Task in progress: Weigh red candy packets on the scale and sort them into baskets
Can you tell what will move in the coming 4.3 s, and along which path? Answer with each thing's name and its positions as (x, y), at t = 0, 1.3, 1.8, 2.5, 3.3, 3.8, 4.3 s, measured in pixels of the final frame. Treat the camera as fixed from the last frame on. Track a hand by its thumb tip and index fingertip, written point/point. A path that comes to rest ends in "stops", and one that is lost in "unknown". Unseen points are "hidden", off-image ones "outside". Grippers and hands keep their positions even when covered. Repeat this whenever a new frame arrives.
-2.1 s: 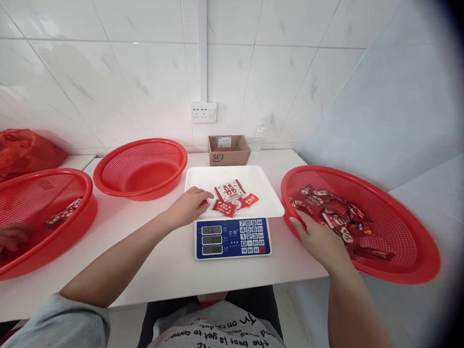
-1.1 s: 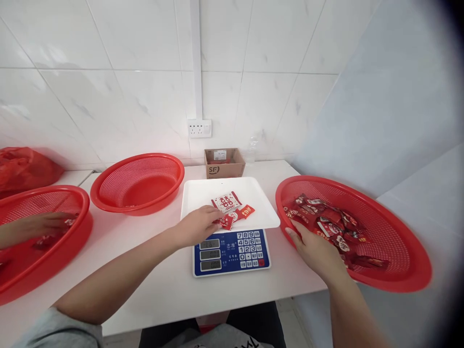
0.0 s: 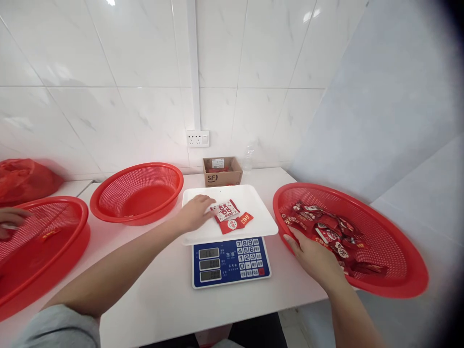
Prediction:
white and red square packet: (225, 210) (145, 201) stops
red packet with white circle: (231, 225) (234, 225) (177, 192) (153, 207) (153, 207) hidden hidden
orange-red candy packet: (245, 218) (245, 218) (245, 218) (249, 219) (193, 201) (162, 191) hidden
left hand: (215, 209)/(215, 202) (237, 231)/(241, 224) (178, 195)/(182, 192) (248, 228)/(249, 219) (236, 221)/(237, 224) (165, 191)/(168, 190) (147, 213)/(150, 209)

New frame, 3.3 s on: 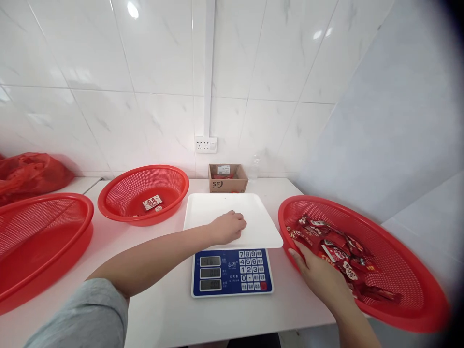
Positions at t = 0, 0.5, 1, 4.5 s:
red plastic basket: (144, 194) (144, 194) (142, 192) (123, 176)
orange-red candy packet: (198, 206) (168, 193) hidden hidden
left hand: (240, 230)/(241, 233) (171, 193)/(174, 193) (152, 214)/(154, 210) (168, 259)/(183, 264)
right hand: (294, 248)/(294, 242) (295, 248)/(294, 242) (295, 248)/(294, 242) (322, 250)/(327, 227)

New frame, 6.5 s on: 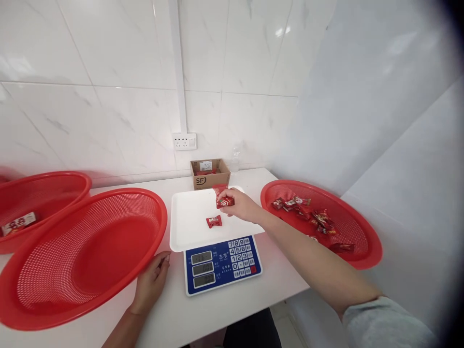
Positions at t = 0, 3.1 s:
red and white patterned packet: (225, 200) (222, 213)
right hand: (222, 211)/(218, 204) (292, 198)/(292, 205)

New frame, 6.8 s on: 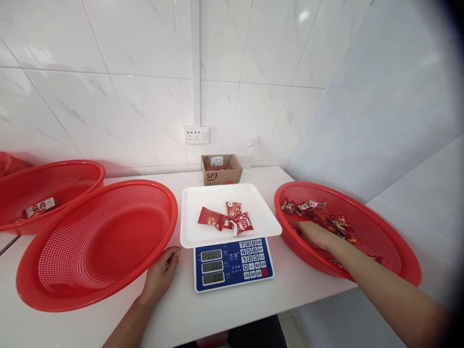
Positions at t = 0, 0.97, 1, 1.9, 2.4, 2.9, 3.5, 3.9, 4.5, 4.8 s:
dark red and white candy packet: hidden (228, 202) (228, 204) (222, 205) (218, 204) (228, 190) (289, 207) stops
left hand: (178, 253)/(181, 252) (178, 254)/(181, 252) (178, 254)/(181, 252) (178, 253)/(182, 251) (178, 254)/(181, 252) (178, 253)/(181, 252) (174, 252)/(178, 251) (173, 252)/(178, 251) (171, 274)/(175, 271) (189, 253)/(197, 245)

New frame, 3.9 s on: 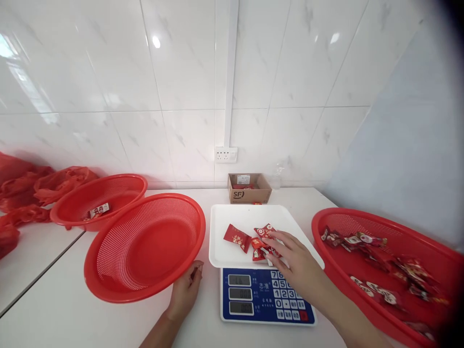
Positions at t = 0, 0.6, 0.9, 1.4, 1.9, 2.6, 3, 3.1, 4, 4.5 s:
small red candy packet: (258, 255) (258, 255) (258, 255) (258, 255) (258, 255) (258, 255) (259, 257) (258, 256) (237, 293) (187, 252)
dark red packet with gold print: (237, 238) (237, 238) (237, 238) (241, 231) (261, 271) (243, 239) (244, 247) stops
red and white candy packet: (270, 251) (270, 251) (270, 251) (270, 251) (273, 250) (277, 249) (282, 249) (284, 249) (290, 253) hidden
left hand: (202, 268)/(206, 267) (200, 291)/(203, 288) (221, 272)/(228, 265) (236, 233)/(243, 228) (262, 256)/(260, 248) (238, 245)/(242, 234) (251, 263)/(252, 247) (248, 265)/(251, 253) (230, 297)/(234, 281) (187, 260)/(186, 248)
right hand: (272, 253)/(264, 240) (281, 256)/(274, 243) (272, 254)/(261, 242) (290, 263)/(281, 248) (268, 244)/(274, 265) (275, 251)/(273, 239) (287, 255)/(272, 241) (293, 256)/(273, 243) (237, 294)/(229, 287) (258, 252)/(251, 242)

